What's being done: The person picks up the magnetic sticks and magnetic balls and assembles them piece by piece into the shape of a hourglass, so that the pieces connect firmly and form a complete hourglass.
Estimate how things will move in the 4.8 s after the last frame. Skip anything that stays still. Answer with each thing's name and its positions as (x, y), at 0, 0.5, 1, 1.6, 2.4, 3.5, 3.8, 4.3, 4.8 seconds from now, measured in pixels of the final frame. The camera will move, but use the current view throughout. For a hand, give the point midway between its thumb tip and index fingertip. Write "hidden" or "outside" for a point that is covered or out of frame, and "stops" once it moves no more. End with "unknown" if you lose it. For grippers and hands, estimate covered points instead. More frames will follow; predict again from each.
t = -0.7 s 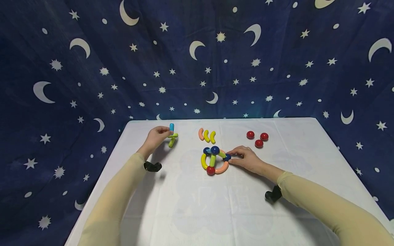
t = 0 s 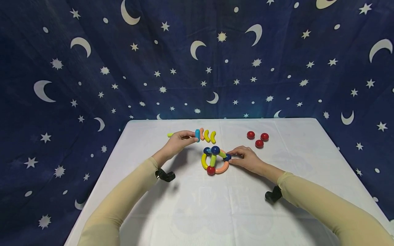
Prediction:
light blue straight magnetic stick: (198, 135) (213, 142) (214, 143) (214, 143) (214, 143) (219, 145) stops
left hand: (199, 139) (213, 144) (214, 145) (214, 148) (210, 170) (211, 152) (199, 147) (170, 140) (172, 142)
right hand: (230, 158) (230, 158) (230, 158) (229, 158) (230, 159) (223, 174) (232, 162) stops

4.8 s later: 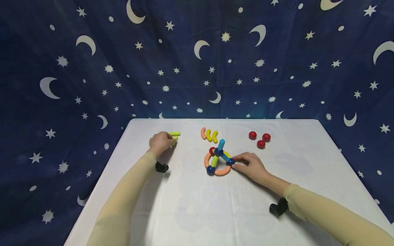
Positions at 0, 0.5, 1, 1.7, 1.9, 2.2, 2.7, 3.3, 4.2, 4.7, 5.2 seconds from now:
lime green straight magnetic stick: (175, 139) (179, 141) (202, 141) (212, 146) stops
left hand: (174, 141) (180, 142) (203, 142) (214, 148) (214, 148) (214, 147) (215, 147) (215, 149) (212, 145) stops
right hand: (234, 163) (234, 162) (234, 163) (234, 162) (234, 162) (234, 162) (234, 163) (237, 161) (274, 134) (272, 135) (271, 137)

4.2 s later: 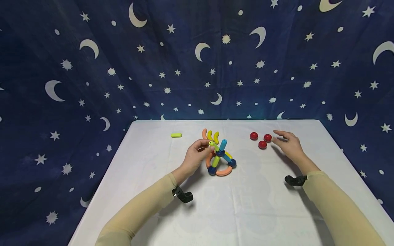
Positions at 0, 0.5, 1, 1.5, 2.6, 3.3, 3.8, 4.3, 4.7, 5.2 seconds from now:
red magnetic ball: (268, 138) (268, 138) (268, 138) (269, 126) (207, 138) stops
right hand: (276, 134) (273, 136) (272, 137) (272, 125) (210, 136) (209, 139) (216, 131) (252, 125) (263, 132) (266, 140)

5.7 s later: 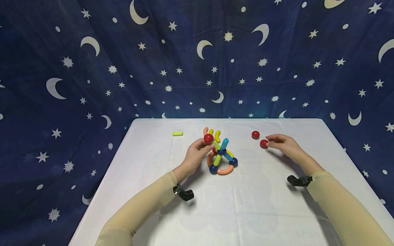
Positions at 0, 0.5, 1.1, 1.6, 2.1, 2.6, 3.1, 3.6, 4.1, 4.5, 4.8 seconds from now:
red magnetic ball: (264, 143) (264, 143) (264, 143) (262, 139) (241, 133) (232, 134) (229, 136) (230, 135) (233, 134) stops
left hand: (215, 144) (215, 144) (216, 145) (217, 146) (217, 146) (217, 146) (218, 146) (222, 144) (224, 144) (227, 144) (228, 146)
right hand: (269, 140) (267, 143) (268, 143) (264, 139) (244, 133) (235, 135) (231, 136) (232, 135) stops

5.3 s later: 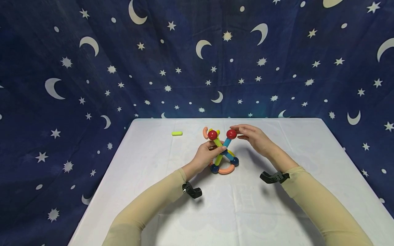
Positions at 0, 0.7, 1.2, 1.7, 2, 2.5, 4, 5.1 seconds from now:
light blue straight magnetic stick: (227, 143) (220, 144) stops
lime green straight magnetic stick: (218, 143) (211, 144) stops
red magnetic ball: (212, 135) (206, 136) stops
yellow curved magnetic stick: (218, 133) (218, 133) (214, 136) (221, 140) (226, 143) (228, 147) (213, 127) (215, 130)
left hand: (227, 146) (219, 147) stops
right hand: (236, 129) (224, 134) (219, 134) (225, 136) (230, 142) (233, 145) (216, 127) (216, 128)

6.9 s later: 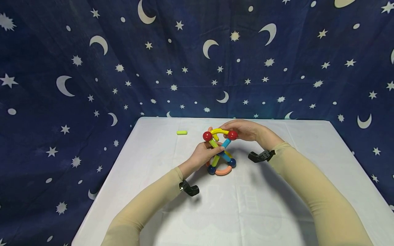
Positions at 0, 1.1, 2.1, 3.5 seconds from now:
lime green straight magnetic stick: (214, 143) (214, 144) (223, 139) (230, 140)
red magnetic ball: (207, 136) (207, 136) (224, 128) (234, 130)
red magnetic ball: (233, 135) (232, 135) (232, 149) (235, 150)
yellow curved magnetic stick: (219, 131) (219, 131) (234, 137) (241, 139)
left hand: (225, 148) (216, 165) (215, 152) (193, 132)
right hand: (222, 129) (221, 130) (235, 140) (243, 142)

